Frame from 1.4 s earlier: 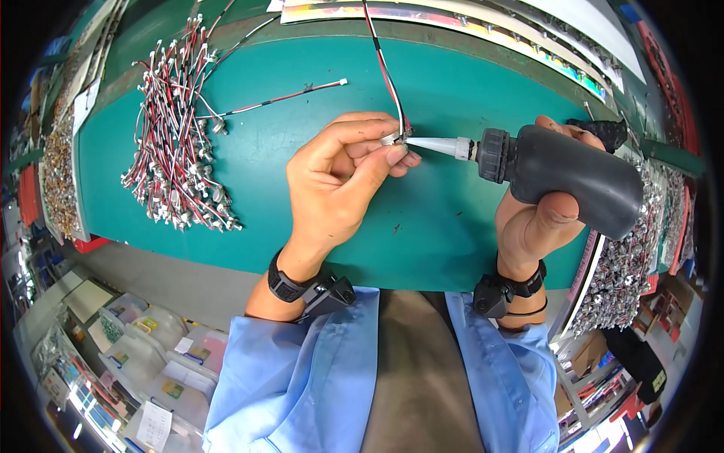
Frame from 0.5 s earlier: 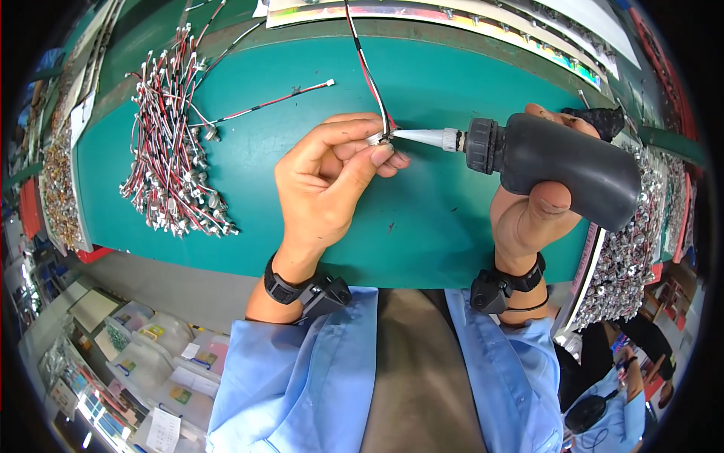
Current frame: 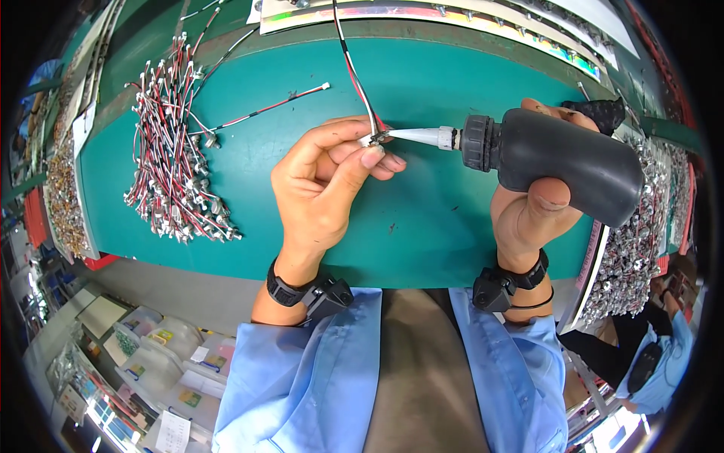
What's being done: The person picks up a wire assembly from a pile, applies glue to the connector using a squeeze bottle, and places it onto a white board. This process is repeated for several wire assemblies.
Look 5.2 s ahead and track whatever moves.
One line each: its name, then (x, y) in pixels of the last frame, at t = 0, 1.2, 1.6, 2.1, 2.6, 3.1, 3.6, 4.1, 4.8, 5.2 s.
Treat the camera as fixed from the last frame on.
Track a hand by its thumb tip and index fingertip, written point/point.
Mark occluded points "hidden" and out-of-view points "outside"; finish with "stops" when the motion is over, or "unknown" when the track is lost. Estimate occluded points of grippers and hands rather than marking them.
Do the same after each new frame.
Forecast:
dark squeeze glue bottle: (547, 157) (561, 95) (555, 93) (554, 94) (551, 88) (540, 86) (541, 89) (538, 104) (526, 158) (525, 159)
red, white and black wire assembly: (354, 75) (312, 82) outside hidden hidden hidden hidden hidden hidden hidden
red, white and black wire assembly: hidden hidden hidden hidden hidden (196, 121) (145, 196) (283, 75) (340, 81) (344, 80)
left hand: (373, 154)/(371, 126) (341, 158)/(337, 133) outside outside (197, 70)/(198, 71) (218, 146)/(204, 141) (129, 227)/(137, 201) (316, 135)/(318, 121) (367, 154)/(366, 136) (369, 157)/(369, 137)
right hand: (555, 201)/(570, 103) (593, 102)/(566, 86) (580, 92)/(560, 89) (576, 90)/(555, 89) (578, 87)/(561, 87) (569, 83)/(551, 82) (574, 89)/(548, 75) (574, 109)/(540, 74) (533, 204)/(548, 100) (529, 208)/(547, 100)

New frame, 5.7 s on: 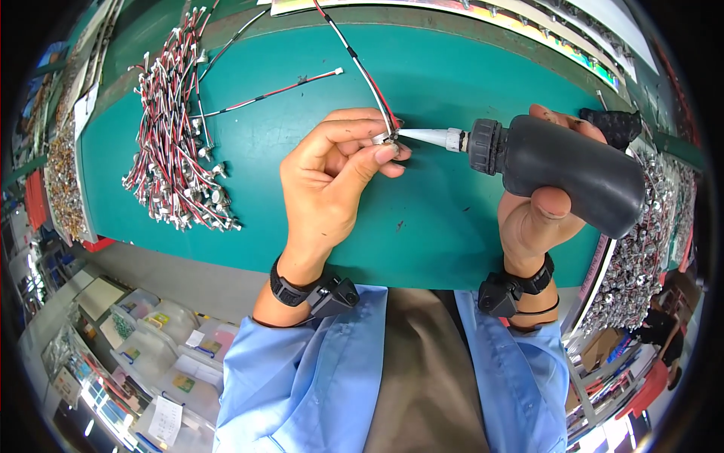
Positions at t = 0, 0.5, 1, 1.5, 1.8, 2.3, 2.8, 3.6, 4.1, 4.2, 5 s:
dark squeeze glue bottle: (552, 164) (552, 163) (551, 159) (567, 107) (565, 130) (547, 138) (550, 117) (578, 96) (578, 95) (576, 97) (566, 93)
red, white and black wire assembly: (358, 64) (356, 64) (354, 63) (329, 57) (327, 59) (337, 68) (334, 66) hidden hidden hidden hidden
right hand: (553, 214)/(578, 109) (550, 213)/(579, 108) (552, 201)/(573, 105) (602, 118)/(574, 81) (602, 149)/(568, 86) (574, 173)/(546, 81) (573, 130)/(552, 77) (602, 96)/(580, 93) (600, 96)/(578, 95) (598, 95)/(577, 93) (595, 92)/(579, 87)

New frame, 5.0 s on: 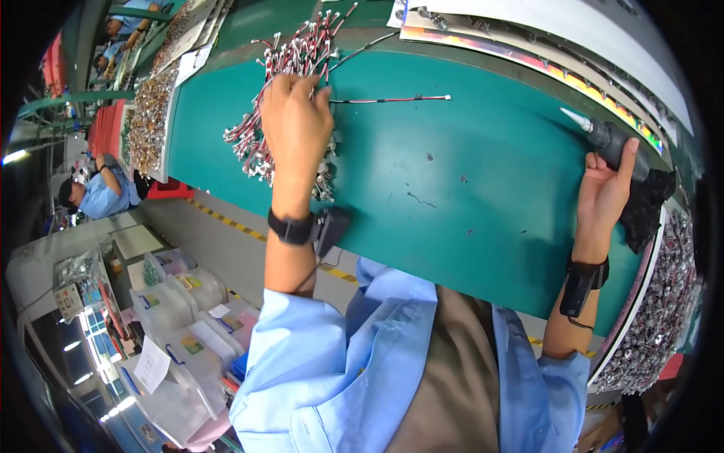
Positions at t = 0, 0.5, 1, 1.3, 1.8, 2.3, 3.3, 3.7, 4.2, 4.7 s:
dark squeeze glue bottle: (612, 145) (614, 144) (615, 144) (614, 145) (607, 147) (592, 174) (579, 190) stops
red, white and black wire assembly: hidden (333, 20) (158, 19) (341, 69) (410, 80) (449, 94) hidden hidden (448, 97) (450, 96)
left hand: (321, 92)/(313, 82) (331, 50)/(331, 39) (186, 39)/(164, 35) (340, 120)/(330, 106) (425, 138)/(423, 126) (467, 161)/(463, 145) unknown
right hand: (635, 145)/(622, 140) (636, 145)/(622, 142) (639, 146)/(625, 142) (638, 148)/(625, 139) (634, 149)/(613, 133) (612, 185)/(603, 139) (569, 217)/(603, 151) stops

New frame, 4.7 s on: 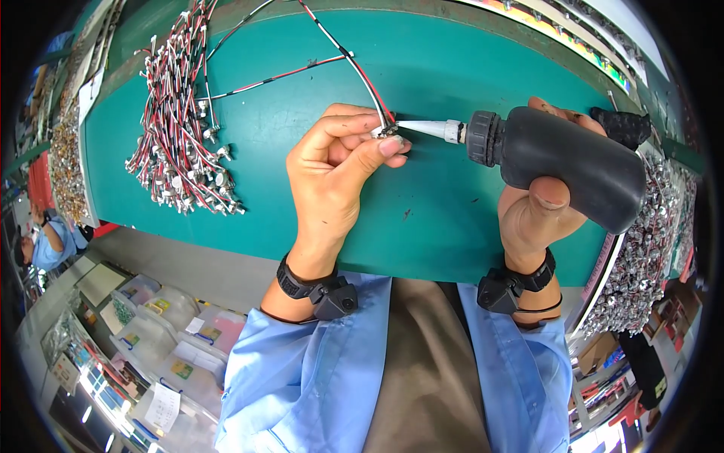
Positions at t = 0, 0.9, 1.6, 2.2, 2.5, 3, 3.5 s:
dark squeeze glue bottle: (552, 157) (580, 97) (583, 94) (574, 87) (570, 87) (579, 88) (582, 100)
red, white and black wire assembly: (347, 55) outside hidden hidden hidden hidden hidden
red, white and black wire assembly: hidden hidden hidden hidden hidden (220, 102) (134, 23)
left hand: (388, 141)/(380, 125) outside outside (185, 137)/(174, 123) (221, 170)/(204, 163) (248, 139)/(235, 138) (204, 77)/(194, 59)
right hand: (539, 199)/(577, 107) (607, 98)/(587, 91) (604, 91)/(582, 87) (601, 87)/(582, 82) (599, 83)/(582, 81) (606, 86)/(586, 82) (613, 105)/(584, 85)

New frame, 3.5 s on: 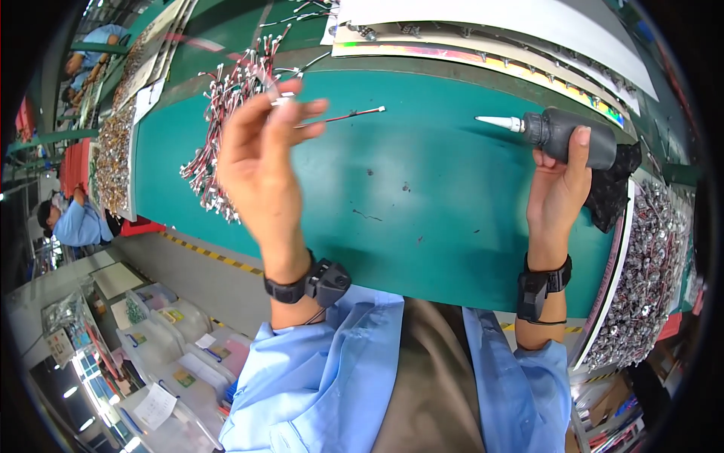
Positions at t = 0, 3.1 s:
dark squeeze glue bottle: (563, 136) (547, 166)
red, white and black wire assembly: (235, 57) (408, 90)
left hand: (283, 110)/(275, 96) (423, 163)/(424, 144)
right hand: (588, 134)/(566, 122) (549, 185)/(567, 128)

